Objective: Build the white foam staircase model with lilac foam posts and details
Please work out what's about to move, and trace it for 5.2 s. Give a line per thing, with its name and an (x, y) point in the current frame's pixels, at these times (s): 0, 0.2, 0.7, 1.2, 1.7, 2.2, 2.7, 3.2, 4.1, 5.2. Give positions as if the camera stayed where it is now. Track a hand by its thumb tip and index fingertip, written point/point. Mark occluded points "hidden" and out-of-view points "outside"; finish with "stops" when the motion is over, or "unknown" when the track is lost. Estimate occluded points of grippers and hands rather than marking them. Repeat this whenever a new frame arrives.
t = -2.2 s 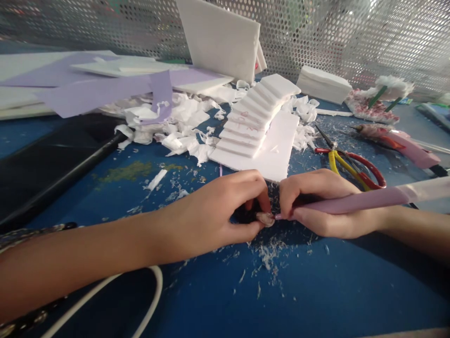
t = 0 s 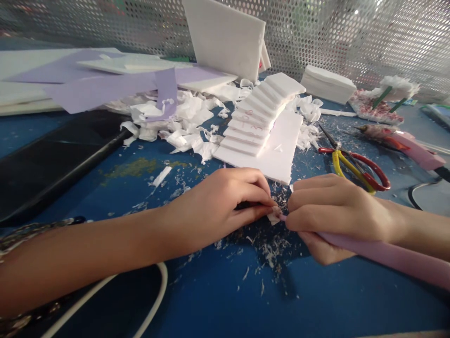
pink craft knife: (380, 253) (377, 241) (413, 159) (308, 184) stops
small round white foam piece: (274, 216) (274, 215) (275, 216) (278, 217) (276, 212) (205, 151) (187, 130) (178, 120) (182, 126) (183, 125)
pink hot glue gun: (405, 145) (405, 145) (405, 145) (405, 145) (405, 145) (398, 55) hidden (278, 35) (273, 46) (279, 37)
left hand: (271, 207)/(274, 216) (267, 207)/(273, 217) (280, 229)/(276, 215) (282, 229)/(282, 219) (279, 218)/(292, 220) (205, 146)/(213, 147) (177, 118)/(187, 123) (164, 112)/(178, 112) (172, 113)/(185, 120) (176, 121)/(185, 119)
right hand: (302, 223)/(304, 243) (304, 220)/(305, 238) (329, 155)/(332, 163) (364, 123)/(344, 128) (416, 142)/(433, 155) unknown

